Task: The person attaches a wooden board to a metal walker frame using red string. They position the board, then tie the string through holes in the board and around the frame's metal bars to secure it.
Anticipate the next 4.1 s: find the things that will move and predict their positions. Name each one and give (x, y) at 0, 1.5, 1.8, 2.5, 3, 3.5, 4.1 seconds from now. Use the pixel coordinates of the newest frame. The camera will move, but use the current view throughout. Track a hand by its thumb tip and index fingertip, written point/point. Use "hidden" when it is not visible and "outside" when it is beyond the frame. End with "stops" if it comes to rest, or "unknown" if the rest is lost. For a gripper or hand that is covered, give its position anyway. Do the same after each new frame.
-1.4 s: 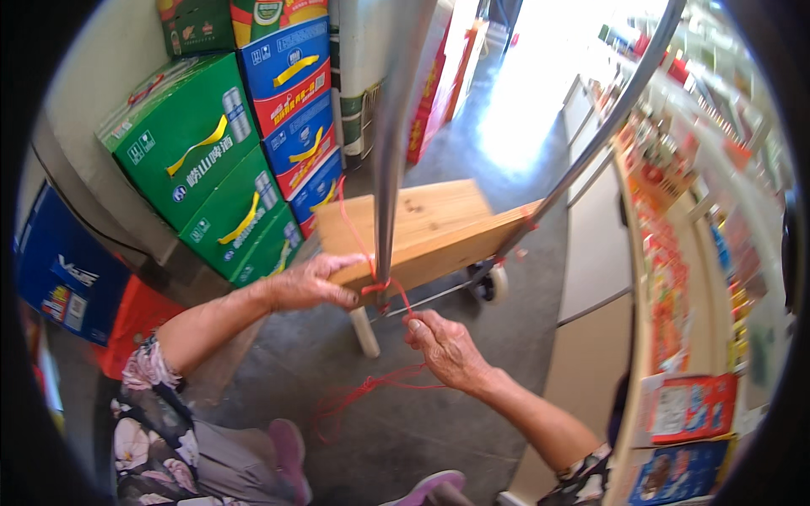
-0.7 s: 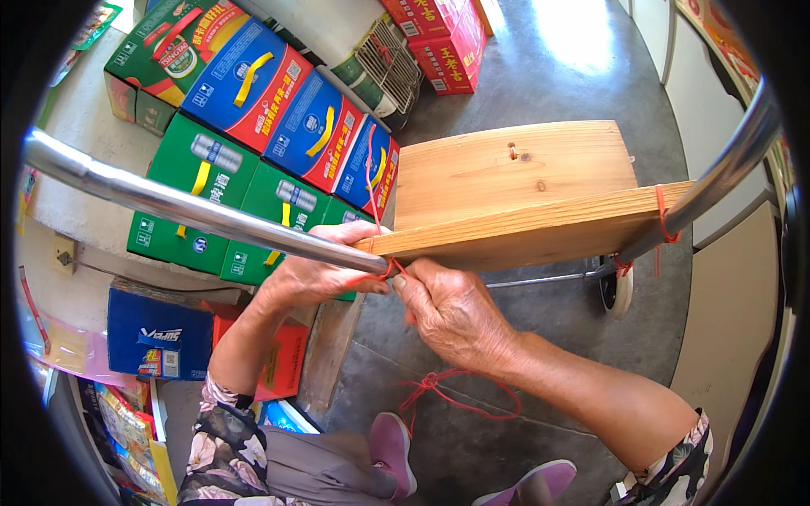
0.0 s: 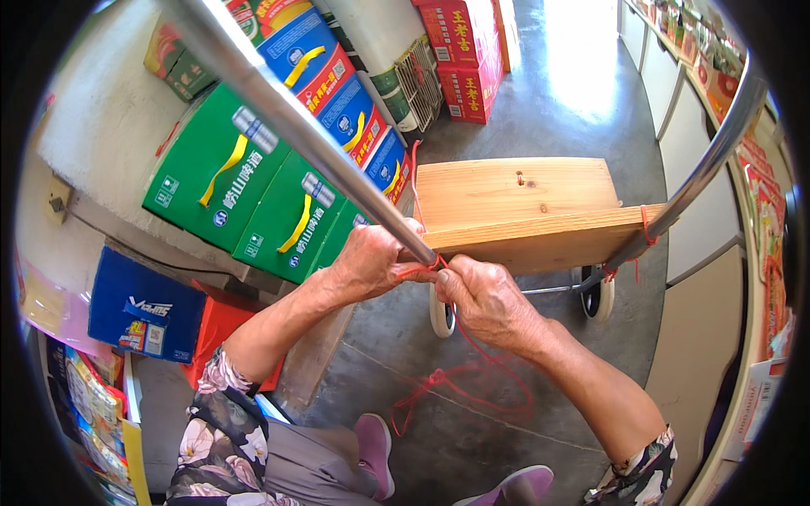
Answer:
red string: (438, 263) (464, 262) (466, 265) (481, 326) (447, 370) (457, 389) (474, 285)
narrow wooden board: (538, 240) (536, 232) (533, 234) (538, 234) (530, 226) (536, 233) (512, 229)
left hand: (433, 278)/(422, 245) (461, 275)/(435, 237) (452, 269)/(455, 226) (465, 257)/(429, 214) (456, 224)/(435, 220) (460, 232)/(440, 223) (400, 260)/(391, 234)
right hand: (441, 274)/(450, 291) (463, 273)/(483, 286) (469, 271)/(484, 281) (458, 248)/(461, 275) (462, 247)/(460, 276) (464, 270)/(461, 302) (482, 263)/(476, 252)

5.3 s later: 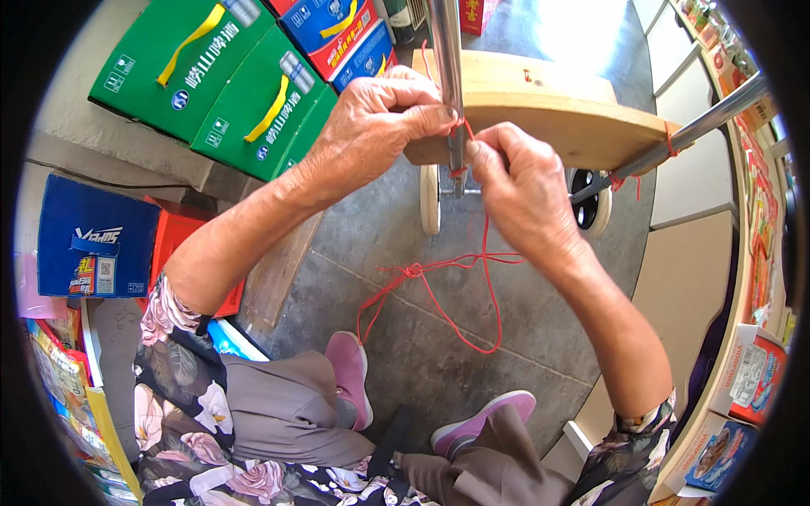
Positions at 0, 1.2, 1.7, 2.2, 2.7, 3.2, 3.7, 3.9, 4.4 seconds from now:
red string: (468, 130) (475, 135) (484, 133) (493, 149) (552, 252) (569, 283) (558, 271) (548, 266) (523, 241)
narrow wooden board: (551, 128) (566, 134) (583, 133) (573, 144) (567, 185) (584, 211) (576, 205) (574, 191) (569, 176)
left hand: (447, 115)/(444, 125) (453, 79)/(441, 102) (477, 104)/(461, 113) (471, 143)/(487, 140) (504, 288)/(500, 221) (516, 332)/(514, 242) (504, 313)/(513, 240) (501, 308)/(513, 240) (485, 279)/(503, 229)
right hand: (472, 149)/(476, 152) (484, 144)/(501, 151) (491, 146)/(502, 144) (514, 177)/(508, 158) (564, 269)/(560, 254) (583, 285)/(582, 272) (580, 287)/(577, 273) (577, 280)/(574, 274) (553, 261)/(540, 250)

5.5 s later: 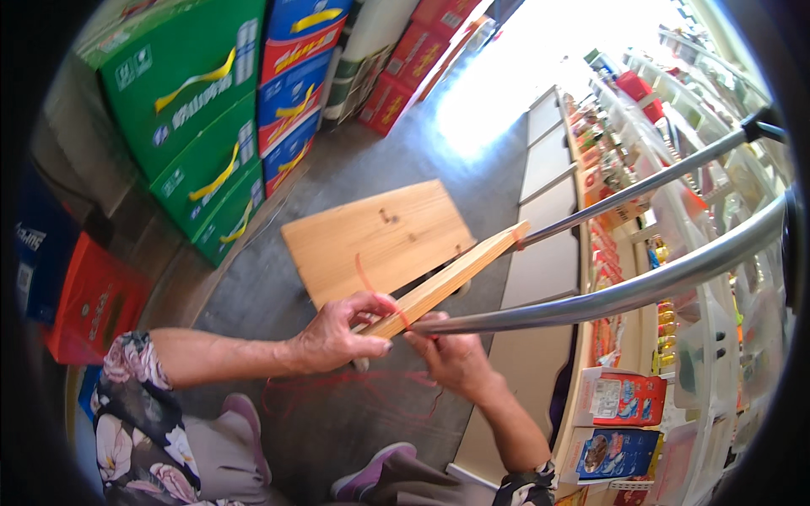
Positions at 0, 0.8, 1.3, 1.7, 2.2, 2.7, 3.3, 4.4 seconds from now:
red string: (405, 321) (410, 322) (407, 315) (405, 313) (391, 274) (390, 273) (380, 234) (384, 224)
narrow wooden board: (449, 278) (447, 279) (443, 277) (445, 285) (426, 251) (430, 238) (413, 211) (436, 226)
left hand: (387, 347)/(396, 313) (399, 342)/(397, 312) (389, 330)/(396, 300) (386, 326)/(396, 297) (373, 278)/(382, 252) (368, 267)/(380, 239) (350, 226)/(372, 201) (366, 218)/(374, 203)
right hand: (414, 340)/(413, 329) (424, 332)/(415, 325) (431, 336)/(414, 319) (434, 338)/(415, 320) (421, 284)/(405, 274) (408, 285)/(405, 265) (395, 229)/(398, 228) (411, 230)/(405, 230)

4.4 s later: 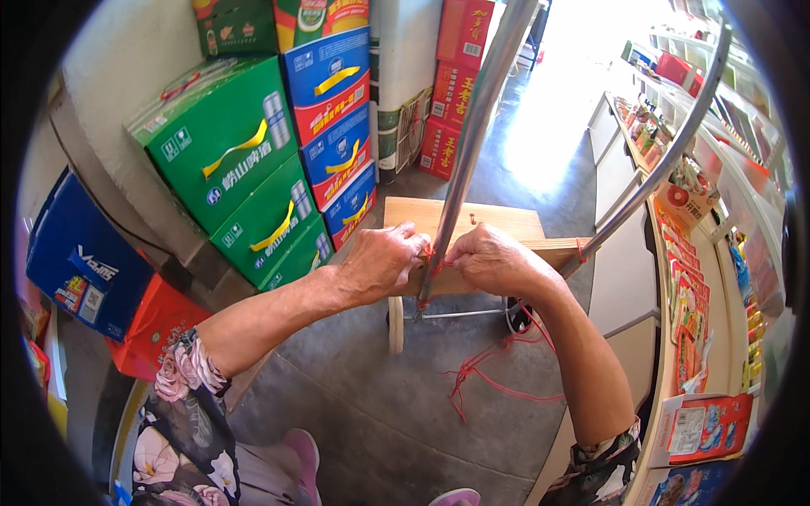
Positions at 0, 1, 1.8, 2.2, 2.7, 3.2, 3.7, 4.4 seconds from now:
red string: (433, 263) (458, 265) (452, 268) (453, 270) (449, 265) (458, 260) (483, 342) (432, 330)
narrow wooden board: (487, 259) (486, 254) (481, 256) (483, 256) (480, 253) (512, 245) (517, 250) (510, 251)
left hand: (415, 259)/(422, 244) (444, 264)/(445, 248) (446, 247)/(438, 249) (448, 248)/(447, 245) (445, 225)/(439, 229) (458, 265)/(445, 241) (461, 253)/(447, 246) (465, 245)/(449, 238)
right hand: (457, 266)/(455, 267) (482, 258)/(478, 263) (482, 257)/(476, 264) (483, 257)/(476, 263) (482, 256)/(475, 261) (473, 258)/(473, 266) (459, 275)/(468, 274) (449, 275)/(458, 280)

